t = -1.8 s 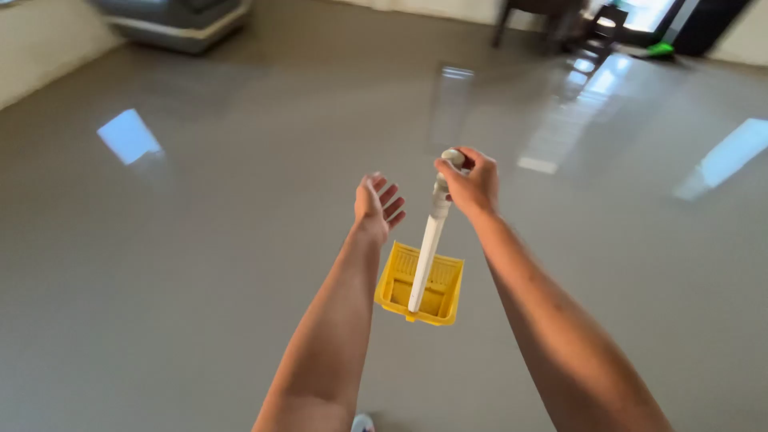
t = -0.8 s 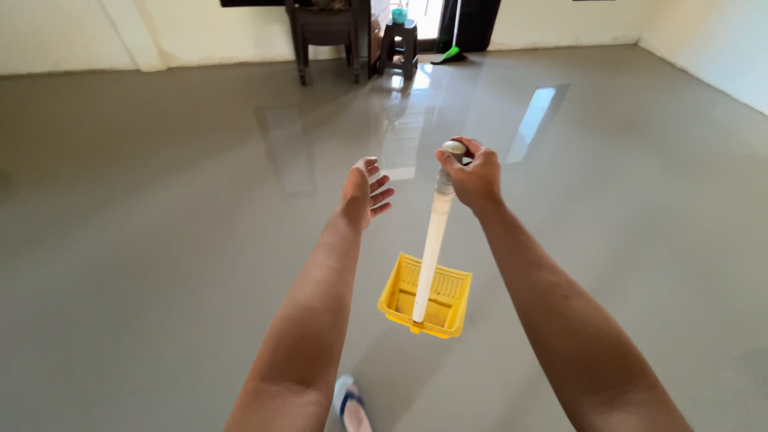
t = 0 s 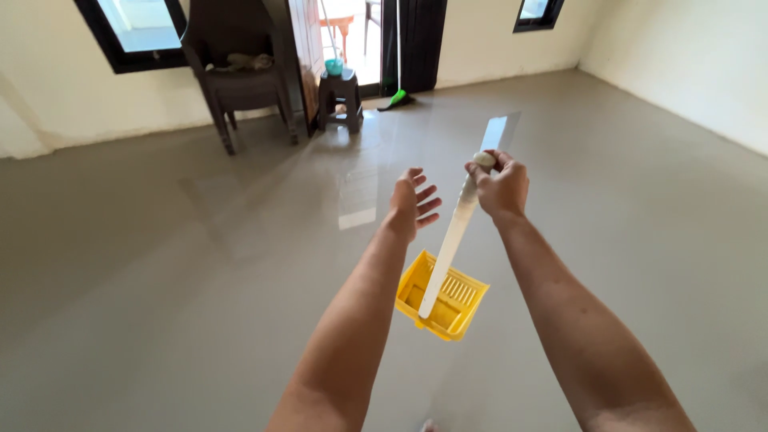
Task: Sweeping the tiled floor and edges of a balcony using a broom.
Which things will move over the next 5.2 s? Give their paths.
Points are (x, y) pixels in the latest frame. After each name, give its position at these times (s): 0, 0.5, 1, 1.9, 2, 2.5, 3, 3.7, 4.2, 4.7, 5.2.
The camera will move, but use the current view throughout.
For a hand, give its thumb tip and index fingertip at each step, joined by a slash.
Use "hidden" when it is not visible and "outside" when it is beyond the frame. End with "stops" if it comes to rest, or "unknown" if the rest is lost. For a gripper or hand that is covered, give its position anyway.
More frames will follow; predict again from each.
yellow dustpan with white handle: (436, 288) (454, 198) (448, 140) (444, 90) (442, 85) (437, 68) (436, 58) (432, 67) (430, 80) (428, 89) (428, 87)
left hand: (418, 172)/(427, 176) (427, 98)/(431, 105) (433, 61)/(436, 69) (431, 25)/(432, 31) (431, 19)/(432, 25) (425, 4)/(426, 10) (419, 3)/(419, 9) (420, 16)/(419, 22) (409, 34)/(408, 37) (402, 36)/(394, 39) (398, 34)/(391, 37)
right hand: (469, 164)/(483, 155) (463, 90)/(472, 81) (462, 45)/(470, 40) (451, 8)/(455, 6) (449, 5)/(454, 2) outside outside (438, 16)/(441, 15) (435, 33)/(438, 32) (430, 45)/(432, 44) (426, 43)/(432, 45)

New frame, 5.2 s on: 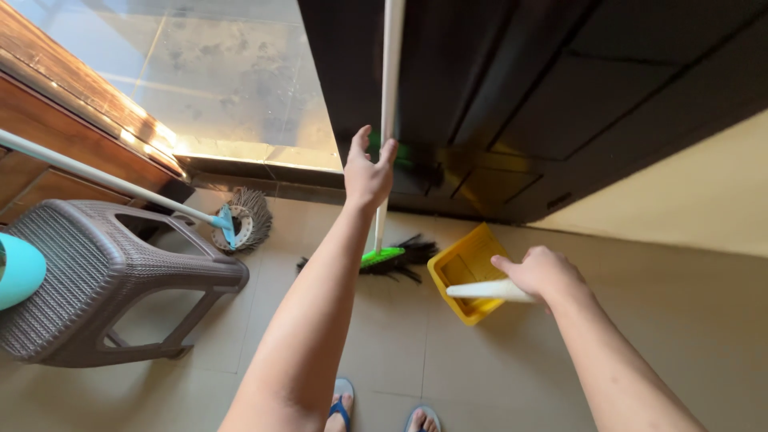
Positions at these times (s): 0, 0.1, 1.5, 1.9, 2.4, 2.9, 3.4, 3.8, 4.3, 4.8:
green broom with black bristles and white handle: (388, 144) (387, 147) (297, 201) (92, 42) outside outside outside outside outside outside
left hand: (394, 141)/(365, 125) (397, 140)/(369, 121) (301, 247)/(302, 230) (120, 103)/(132, 81) outside outside outside outside outside outside

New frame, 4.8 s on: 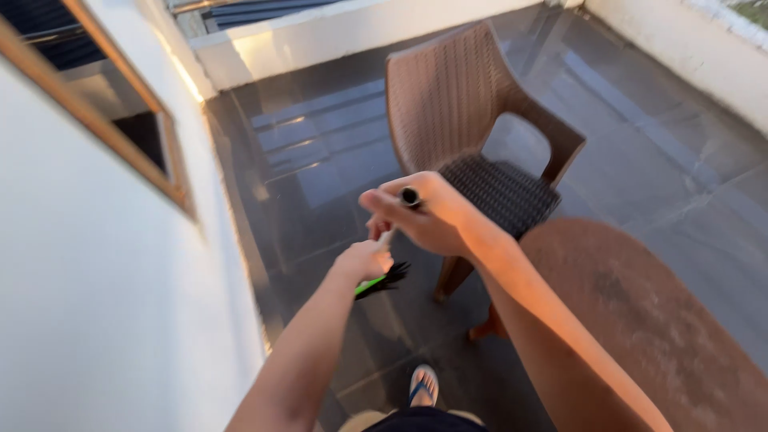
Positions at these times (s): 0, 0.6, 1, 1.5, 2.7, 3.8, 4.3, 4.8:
green broom with black bristles and white handle: (384, 240) (310, 95) (293, 22) outside outside outside outside outside
left hand: (388, 260)/(384, 252) (324, 127)/(319, 131) (311, 64)/(308, 69) (339, 12)/(337, 15) outside outside outside outside
right hand: (364, 197)/(386, 230) (287, 20)/(304, 49) outside outside outside outside outside outside

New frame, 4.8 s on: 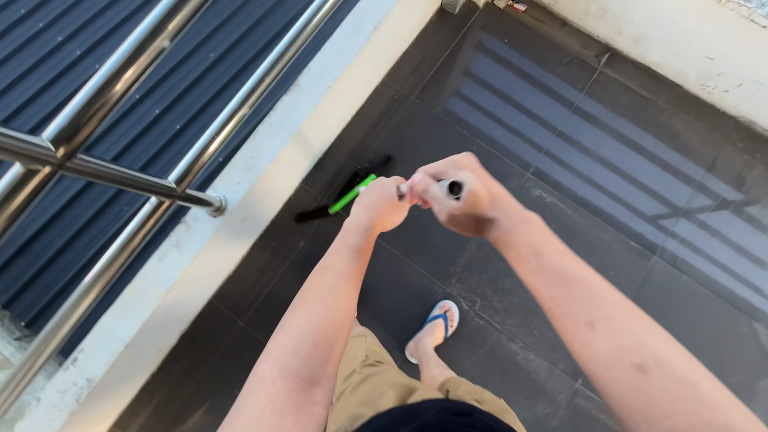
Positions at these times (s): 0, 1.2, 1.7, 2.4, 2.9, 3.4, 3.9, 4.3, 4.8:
green broom with black bristles and white handle: (390, 192) (352, 147) (387, 182) (394, 171) (357, 111) (429, 43) outside outside outside
left hand: (411, 191)/(407, 195) (386, 171)/(379, 167) (412, 177)/(406, 179) (418, 154)/(410, 157) (400, 120)/(397, 123) (429, 75)/(423, 78) (470, 10)/(467, 11) outside outside
right hand: (422, 182)/(418, 199) (397, 148)/(387, 156) (437, 164)/(435, 179) (454, 123)/(448, 144) (417, 57)/(416, 81) outside/(458, 8) outside outside outside

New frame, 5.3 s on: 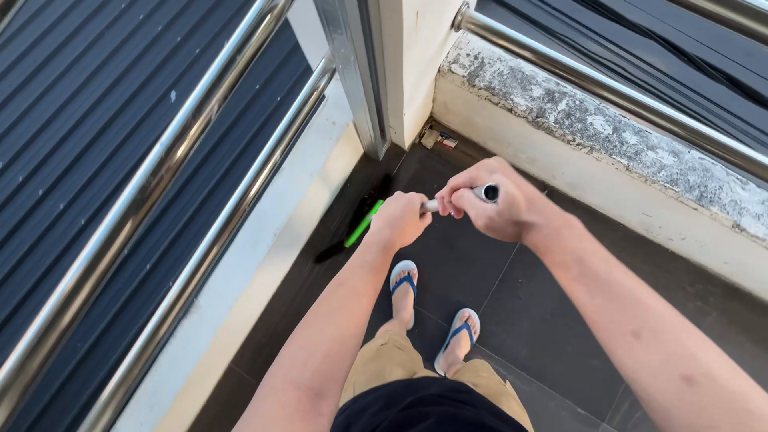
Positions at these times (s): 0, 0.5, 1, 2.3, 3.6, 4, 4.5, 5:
green broom with black bristles and white handle: (425, 206) (424, 179) (439, 201) (546, 126) (589, 72) (530, 62) (493, 53) (472, 47)
left hand: (427, 215)/(427, 210) (422, 187)/(417, 187) (441, 208)/(438, 205) (528, 151)/(522, 151) (563, 93)/(551, 99) (515, 91)/(502, 94) (483, 89)/(476, 92) (468, 78)/(457, 77)
right hand: (464, 201)/(454, 212) (456, 166)/(455, 185) (470, 193)/(461, 205) (615, 73)/(605, 102) (671, 6)/(656, 36) (579, 13)/(568, 28) outside/(510, 9) outside

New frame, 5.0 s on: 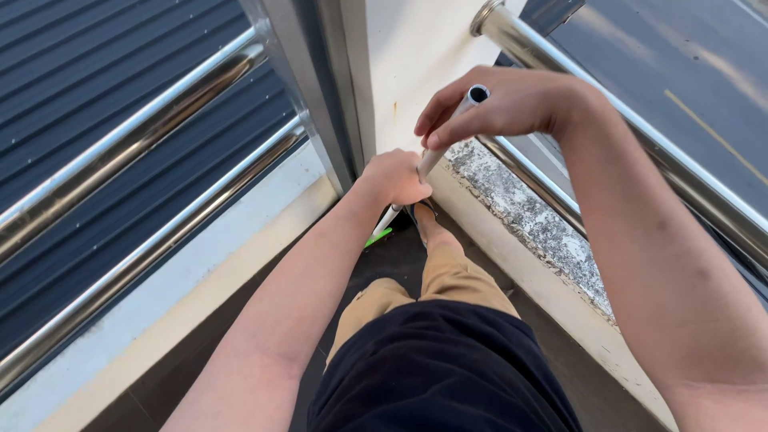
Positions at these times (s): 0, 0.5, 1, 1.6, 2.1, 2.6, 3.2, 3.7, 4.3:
green broom with black bristles and white handle: (421, 170) (413, 169) (414, 165) (413, 164) (409, 164) (411, 153) (408, 156) (407, 166) (409, 164)
left hand: (423, 189)/(415, 182) (413, 187)/(410, 186) (417, 186)/(410, 181) (414, 180)/(409, 178) (413, 180)/(408, 183) (414, 176)/(405, 179) (415, 173)/(405, 176) (412, 182)/(406, 185) (414, 181)/(406, 181)
right hand: (433, 150)/(422, 138) (425, 157)/(411, 139) (417, 154)/(414, 127) (415, 132)/(408, 146) (422, 59)/(438, 111) (408, 53)/(441, 93) (404, 53)/(439, 87) (396, 92)/(438, 118) (400, 90)/(441, 114)

